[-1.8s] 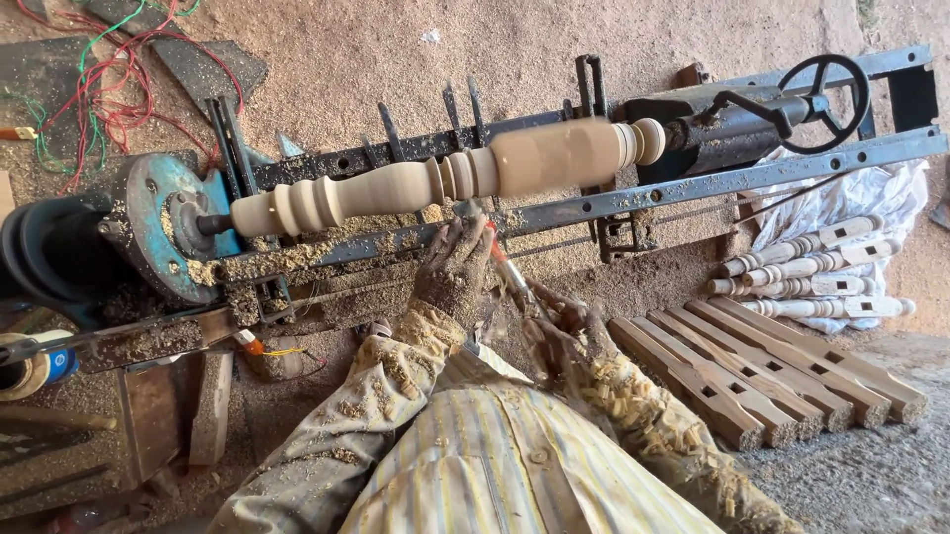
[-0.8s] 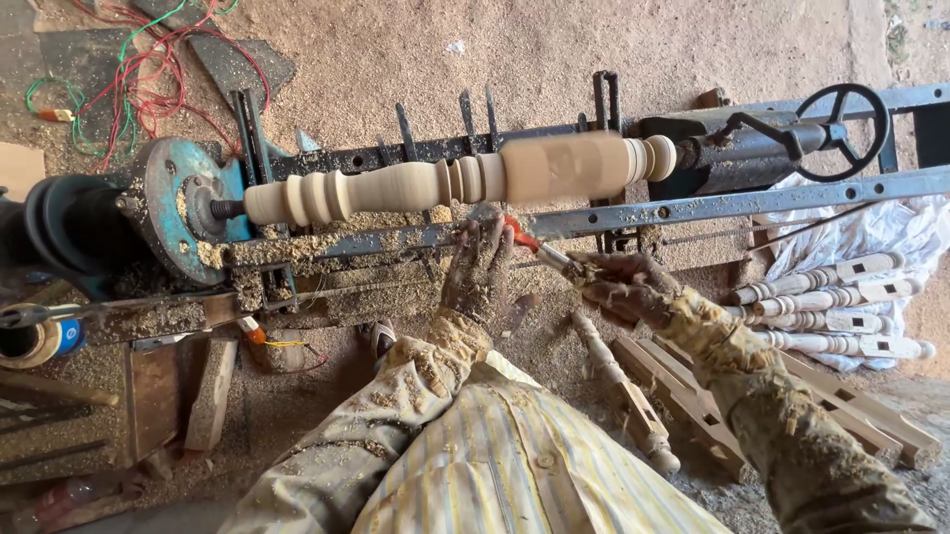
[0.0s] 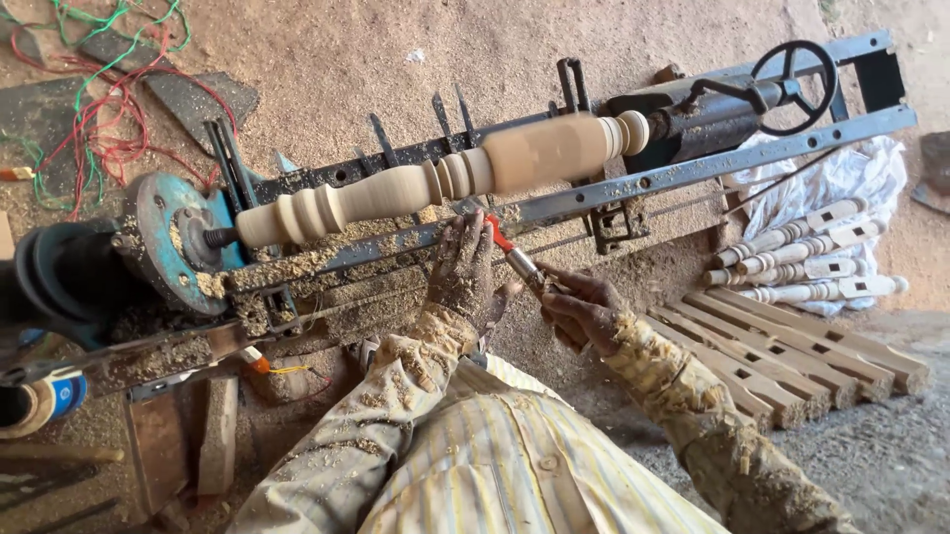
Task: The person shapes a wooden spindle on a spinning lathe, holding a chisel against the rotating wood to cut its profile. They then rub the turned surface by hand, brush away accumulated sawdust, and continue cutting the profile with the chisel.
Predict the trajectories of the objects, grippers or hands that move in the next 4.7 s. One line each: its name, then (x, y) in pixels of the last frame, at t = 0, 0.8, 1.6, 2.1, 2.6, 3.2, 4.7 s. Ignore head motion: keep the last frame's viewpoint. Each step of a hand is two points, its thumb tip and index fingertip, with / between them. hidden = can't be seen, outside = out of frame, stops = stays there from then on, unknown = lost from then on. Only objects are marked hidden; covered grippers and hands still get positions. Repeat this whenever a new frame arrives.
wood-handled chisel with red band: (522, 266) (482, 284) (450, 288) (416, 286) (398, 287) (395, 285) (412, 284)
left hand: (518, 284)/(484, 220) (474, 290)/(468, 225) (451, 286)/(455, 226) (431, 272)/(438, 229) (433, 291)/(429, 234) (435, 290)/(429, 232) (446, 286)/(438, 231)
right hand: (551, 299)/(536, 267) (487, 324)/(492, 291) (433, 333)/(455, 297) (380, 321)/(418, 287) (349, 319)/(391, 286) (343, 315)/(386, 279) (373, 320)/(414, 286)

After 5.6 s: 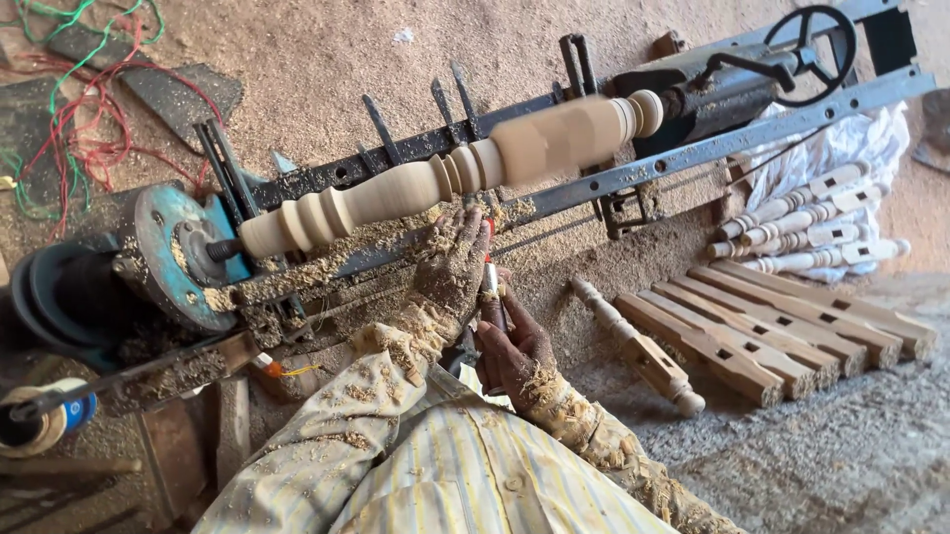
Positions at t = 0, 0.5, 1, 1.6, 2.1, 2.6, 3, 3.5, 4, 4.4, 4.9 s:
wood-handled chisel with red band: (490, 279) (506, 271) (516, 269) (495, 272) (481, 279) (458, 282) (428, 285) (416, 289) (371, 343) (378, 355) (466, 300)
left hand: (496, 273)/(481, 231) (478, 284)/(462, 245) (464, 275)/(447, 236) (476, 259)/(463, 207) (463, 260)/(462, 212) (454, 256)/(462, 223) (436, 265)/(455, 234) (434, 265)/(456, 245) (376, 317)/(392, 298) (382, 318)/(386, 292) (461, 287)/(467, 256)
right hand: (485, 329)/(495, 282) (512, 316)/(515, 275) (532, 315)/(530, 276) (504, 311)/(507, 271) (473, 324)/(487, 280) (430, 332)/(453, 288) (402, 327)/(437, 288) (359, 323)/(410, 284) (429, 274)/(442, 260) (433, 265)/(452, 243) (471, 363)/(477, 321)

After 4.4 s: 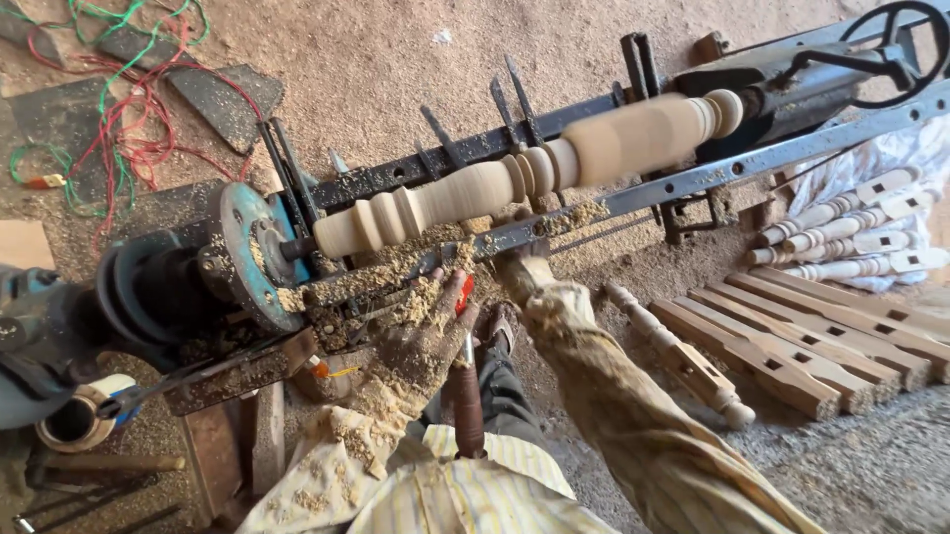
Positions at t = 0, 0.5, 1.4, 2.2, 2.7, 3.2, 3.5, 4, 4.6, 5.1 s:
wood-handled chisel with red band: (465, 350) (558, 296) (601, 263) (581, 267) (579, 268) (559, 273) (544, 279) (528, 290) (516, 297) (499, 293)
left hand: (466, 313)/(473, 288) (546, 283)/(554, 252) (594, 275)/(588, 227) (568, 251)/(553, 231) (575, 236)/(553, 223) (548, 243)/(529, 219) (533, 253)/(516, 224) (513, 280)/(524, 249) (517, 270)/(500, 230) (489, 269)/(476, 235)
right hand: (502, 262)/(520, 240) (577, 359)/(569, 317) (640, 304)/(617, 264) (616, 305)/(595, 266) (604, 315)/(588, 268) (582, 321)/(573, 279) (559, 332)/(560, 282) (535, 345)/(539, 295) (518, 364)/(524, 297) (491, 366)/(504, 297)

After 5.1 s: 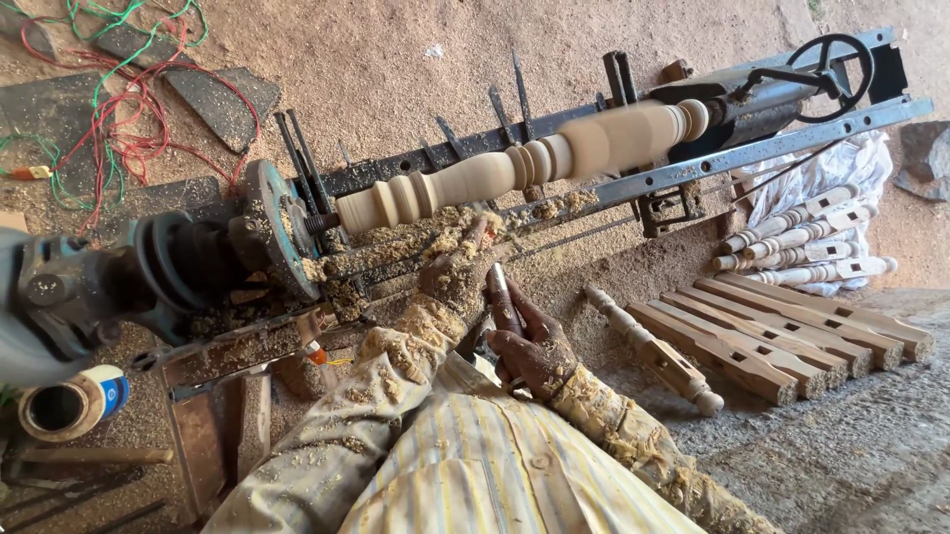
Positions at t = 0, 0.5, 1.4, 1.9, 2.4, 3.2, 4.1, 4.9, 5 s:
wood-handled chisel with red band: (496, 279) (481, 279) (471, 283) (471, 282) (482, 282) (505, 279) (529, 272) (545, 267) (547, 264)
left hand: (484, 260)/(471, 228) (452, 277)/(442, 246) (442, 288)/(432, 256) (460, 274)/(449, 240) (489, 257)/(474, 218) (501, 268)/(505, 238) (522, 264)/(527, 233) (535, 256)/(527, 226) (535, 259)/(538, 226)
right hand: (494, 340)/(503, 279) (476, 340)/(485, 276) (461, 345)/(475, 284) (460, 342)/(473, 283) (478, 340)/(490, 284) (504, 336)/(514, 283) (542, 329)/(541, 274) (564, 320)/(558, 266) (567, 317)/(558, 265)

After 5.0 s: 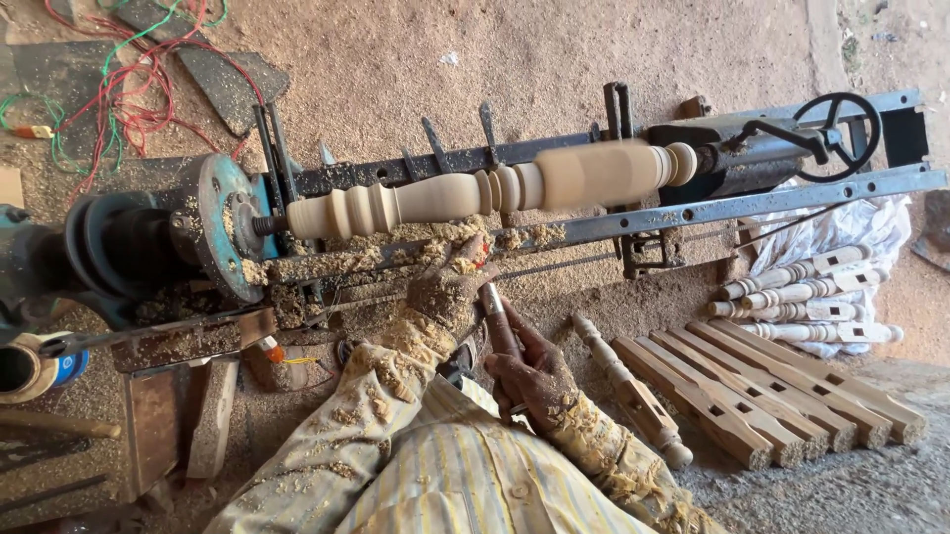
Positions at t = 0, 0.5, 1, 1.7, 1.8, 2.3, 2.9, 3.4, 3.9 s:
wood-handled chisel with red band: (490, 298) (498, 304) (507, 290) (510, 275) (513, 273) (462, 298) (380, 310) (359, 312) (353, 314)
left hand: (484, 288)/(492, 253) (481, 174)/(474, 132) (488, 187)/(492, 147) (498, 258)/(488, 231) (499, 265)/(498, 235) (440, 294)/(444, 255) (373, 302)/(391, 261) (362, 291)/(378, 264) (359, 294)/(374, 265)
right hand: (491, 362)/(498, 301) (503, 321)/(502, 256) unknown

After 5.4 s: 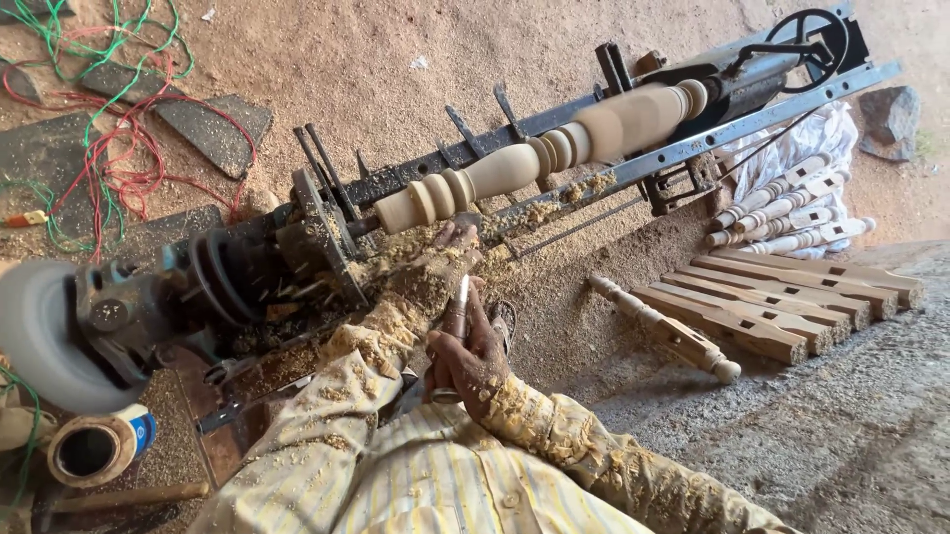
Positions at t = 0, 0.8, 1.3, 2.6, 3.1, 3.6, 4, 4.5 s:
wood-handled chisel with red band: (462, 294) (481, 299) (491, 287) (511, 272) (528, 263) (541, 253) (548, 242) (546, 236)
left hand: (476, 247)/(471, 209) (459, 279)/(471, 247) (465, 281)/(476, 248) (473, 276)/(489, 235) (486, 273)/(493, 233) (523, 266)/(495, 224) (534, 263)/(498, 224) (533, 264)/(499, 225)
right hand: (437, 336)/(468, 274) (496, 332)/(491, 294) (513, 318)/(500, 286) (543, 301)/(525, 273) (565, 286)/(542, 263) (581, 271)/(551, 250) (590, 255)/(557, 236) (589, 245)/(557, 232)

